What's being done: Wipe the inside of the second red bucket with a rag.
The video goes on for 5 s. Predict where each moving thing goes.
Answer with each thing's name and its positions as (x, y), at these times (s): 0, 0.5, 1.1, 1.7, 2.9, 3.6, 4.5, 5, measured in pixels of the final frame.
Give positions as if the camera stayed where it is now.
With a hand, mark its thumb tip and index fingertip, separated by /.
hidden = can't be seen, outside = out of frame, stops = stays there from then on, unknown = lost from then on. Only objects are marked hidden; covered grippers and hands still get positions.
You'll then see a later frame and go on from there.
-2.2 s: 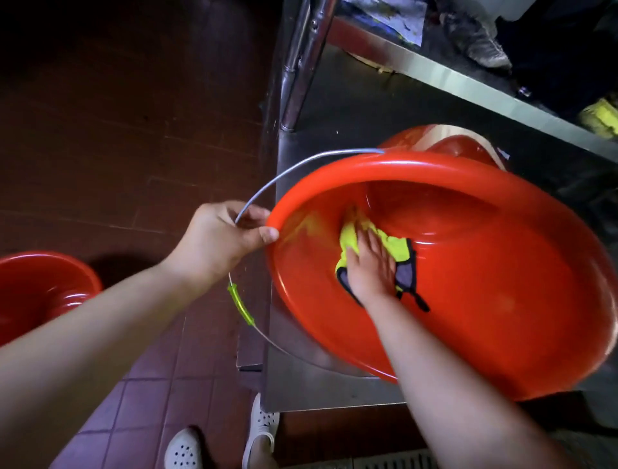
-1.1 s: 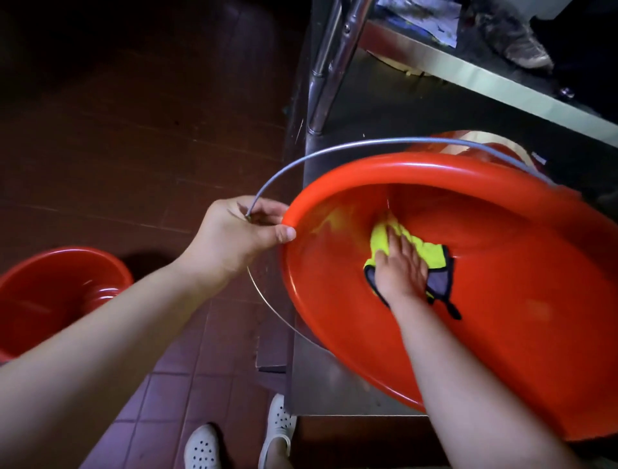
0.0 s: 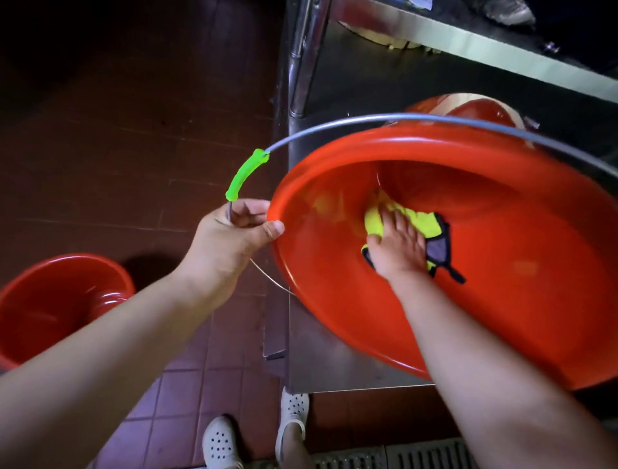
red plastic bucket with wire handle: (449, 247) (445, 241) (448, 238) (448, 247) (437, 242) (435, 219) (440, 243) (436, 236)
yellow rag with dark trim: (410, 235) (355, 279) (407, 232) (382, 253) (346, 294) (378, 241) (396, 232) (352, 262)
left hand: (283, 227)/(278, 210) (282, 263)/(282, 265) (283, 241)/(281, 226) (304, 269)/(299, 248) (289, 276)/(288, 258) (288, 264)/(285, 241) (281, 276)/(283, 256) (269, 251)/(263, 244)
right hand: (372, 237)/(384, 209) (319, 294)/(328, 248) (372, 230)/(378, 204) (345, 255)/(354, 221) (311, 310)/(317, 263) (339, 236)/(351, 213) (358, 219)/(371, 204) (318, 262)/(330, 233)

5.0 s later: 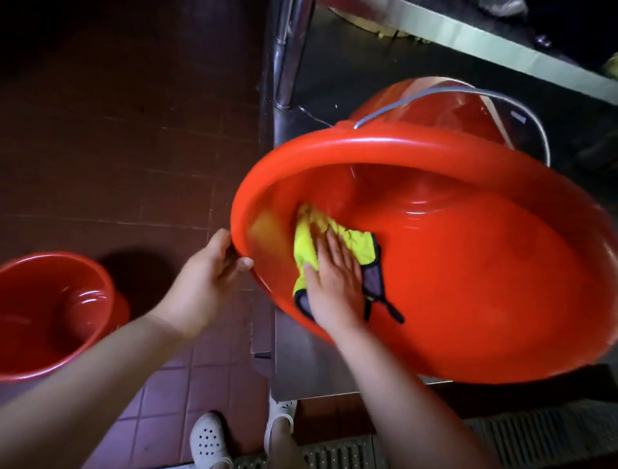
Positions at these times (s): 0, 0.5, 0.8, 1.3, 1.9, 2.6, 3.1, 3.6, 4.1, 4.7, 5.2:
red plastic bucket with wire handle: (427, 240) (414, 238) (411, 239) (403, 212) (413, 229) (403, 235) (410, 251) (408, 253) (424, 263) (490, 276) (514, 214)
yellow rag with dark trim: (340, 263) (370, 222) (306, 279) (366, 210) (312, 270) (357, 229) (329, 260) (358, 240) (334, 267) (426, 204) (365, 205)
left hand: (252, 257)/(247, 248) (253, 286)/(255, 270) (251, 277)/(250, 259) (226, 225)/(223, 211) (255, 274)/(251, 261) (244, 275)/(244, 256) (241, 256)/(236, 240) (236, 283)/(234, 262) (246, 260)/(229, 254) (276, 166)/(233, 163) (289, 138)/(285, 113)
right hand: (305, 263)/(317, 233) (332, 210)/(348, 188) (266, 286)/(281, 251) (330, 204)/(342, 179) (273, 275)/(291, 240) (319, 218)/(334, 197) (293, 260)/(308, 228) (319, 234)/(332, 210) (300, 264)/(316, 231) (412, 211)/(422, 162) (329, 218)/(323, 180)

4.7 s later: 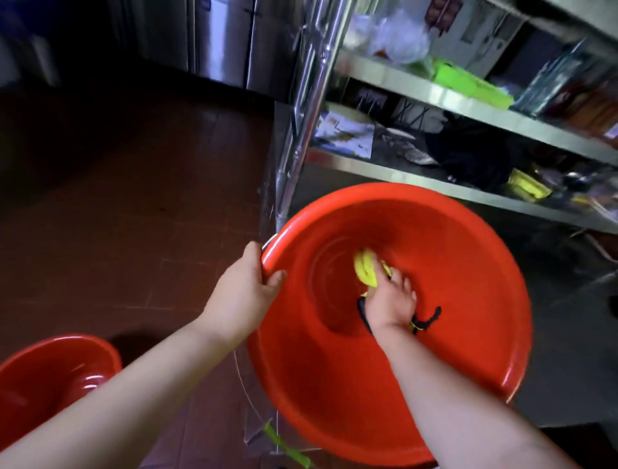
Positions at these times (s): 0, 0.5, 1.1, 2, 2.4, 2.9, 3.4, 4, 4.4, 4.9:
red plastic bucket with wire handle: (389, 321) (403, 290) (391, 272) (398, 276) (401, 273) (408, 267) (401, 279) (390, 290) (401, 289) (402, 276)
yellow rag with dark trim: (379, 285) (341, 287) (373, 260) (380, 271) (355, 305) (373, 250) (397, 276) (340, 284) (394, 141) (377, 171)
left hand: (284, 269)/(265, 269) (290, 253)/(289, 244) (280, 248)/(278, 236) (290, 246)/(287, 237) (294, 243)/(294, 231) (302, 241)/(298, 229) (294, 247)/(288, 240) (291, 244)/(285, 233) (303, 243)/(301, 231) (304, 240)/(303, 231)
right hand: (370, 290)/(373, 258) (316, 296)/(310, 269) (364, 259)/(355, 240) (375, 275)/(365, 258) (337, 300)/(322, 289) (348, 265)/(343, 242) (383, 281)/(385, 255) (341, 271)/(354, 245) (358, 179)/(387, 117) (335, 213)/(328, 177)

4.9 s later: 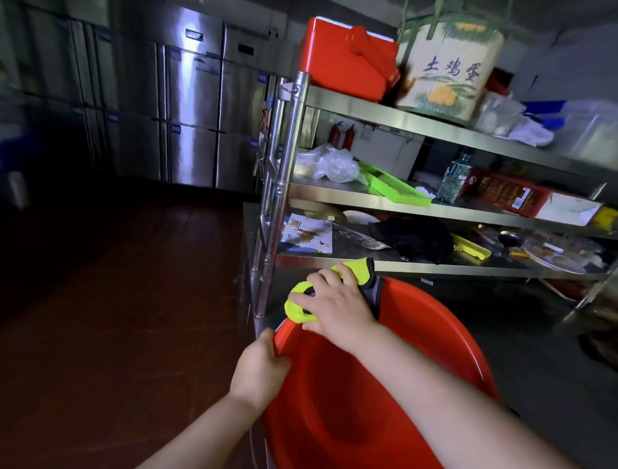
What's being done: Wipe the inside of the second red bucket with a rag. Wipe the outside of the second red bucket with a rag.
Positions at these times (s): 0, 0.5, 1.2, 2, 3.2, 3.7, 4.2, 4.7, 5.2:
red plastic bucket with wire handle: (372, 382) (377, 388) (374, 394) (336, 384) (318, 336) (326, 344) (334, 334) stops
yellow rag with dark trim: (333, 287) (402, 289) (401, 294) (401, 319) (405, 361) (413, 345) (351, 362) (359, 448) (417, 453)
left hand: (280, 360)/(278, 352) (295, 356)/(297, 345) (296, 366)/(279, 358) (275, 327)/(264, 318) (260, 335)/(247, 338) (303, 316)/(277, 308) (353, 337)/(369, 335) (301, 392)/(280, 401) (406, 393)/(420, 404)
right hand: (304, 329)/(294, 298) (377, 315)/(370, 277) (378, 317)/(372, 281) (388, 305)/(388, 269) (406, 349)/(426, 321) (403, 355)/(420, 313) (337, 368)/(374, 323) (443, 411)/(443, 423) (421, 457)/(419, 433)

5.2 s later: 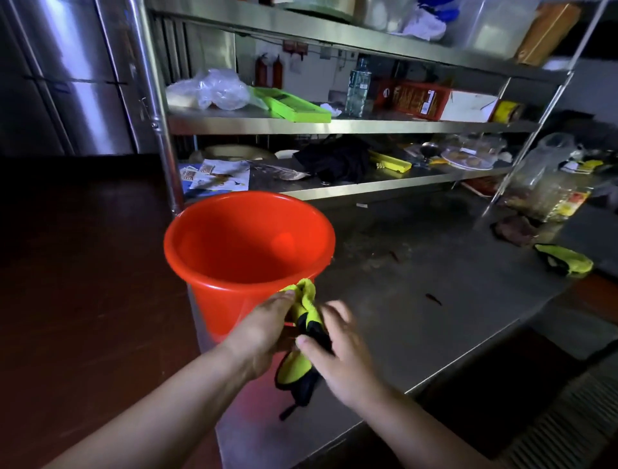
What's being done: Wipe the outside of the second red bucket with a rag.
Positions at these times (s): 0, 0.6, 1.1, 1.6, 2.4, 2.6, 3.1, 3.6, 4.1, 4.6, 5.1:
red plastic bucket with wire handle: (249, 263) (260, 269) (276, 326) (275, 318) (268, 311) (273, 323) (273, 324) (273, 338) (271, 337) (261, 324) (273, 331)
yellow rag with dark trim: (302, 338) (385, 325) (344, 271) (293, 252) (301, 324) (287, 268) (281, 252) (294, 306) (293, 254) (301, 379) (279, 247)
left hand: (294, 293)/(308, 300) (299, 284)/(286, 269) (265, 222)/(261, 221) (255, 210)/(250, 226) (242, 215)/(238, 236) (233, 214)/(221, 241) (230, 215)/(232, 222) (299, 225)/(271, 233) (274, 217)/(266, 226) (254, 219)/(241, 229) (239, 218)/(226, 242)
right hand: (298, 339)/(305, 322) (385, 302)/(399, 316) (338, 313)/(319, 278) (274, 273)/(261, 243) (297, 347)/(271, 327) (289, 284)/(263, 261) (264, 277)/(253, 256) (287, 348)/(257, 318) (274, 263)/(271, 253) (300, 420)/(268, 397) (269, 255)/(255, 239)

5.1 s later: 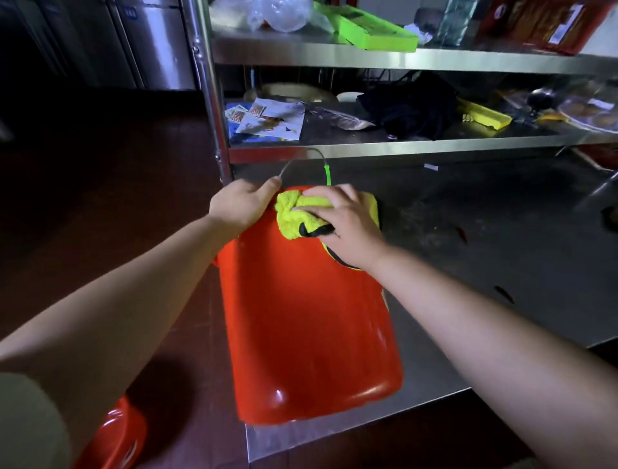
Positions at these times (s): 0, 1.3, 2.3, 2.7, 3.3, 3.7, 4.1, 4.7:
red plastic bucket with wire handle: (307, 305) (298, 296) (292, 294) (287, 288) (308, 286) (299, 284) stops
yellow rag with dark trim: (323, 219) (316, 254) (313, 276) (311, 364) (317, 244) (337, 340) (317, 203) (318, 346)
left hand: (279, 177)/(263, 203) (270, 183)/(268, 183) (233, 191)/(241, 205) (277, 182)/(276, 181) (256, 187)/(260, 196) (245, 191)/(250, 202) (241, 191)/(246, 204) (286, 174)/(290, 174)
right hand: (309, 228)/(296, 206) (287, 284)/(275, 253) (299, 299)/(283, 275) (304, 396)/(272, 374) (297, 268)/(286, 247) (339, 357)/(308, 348) (303, 210)/(298, 191) (300, 384)/(276, 358)

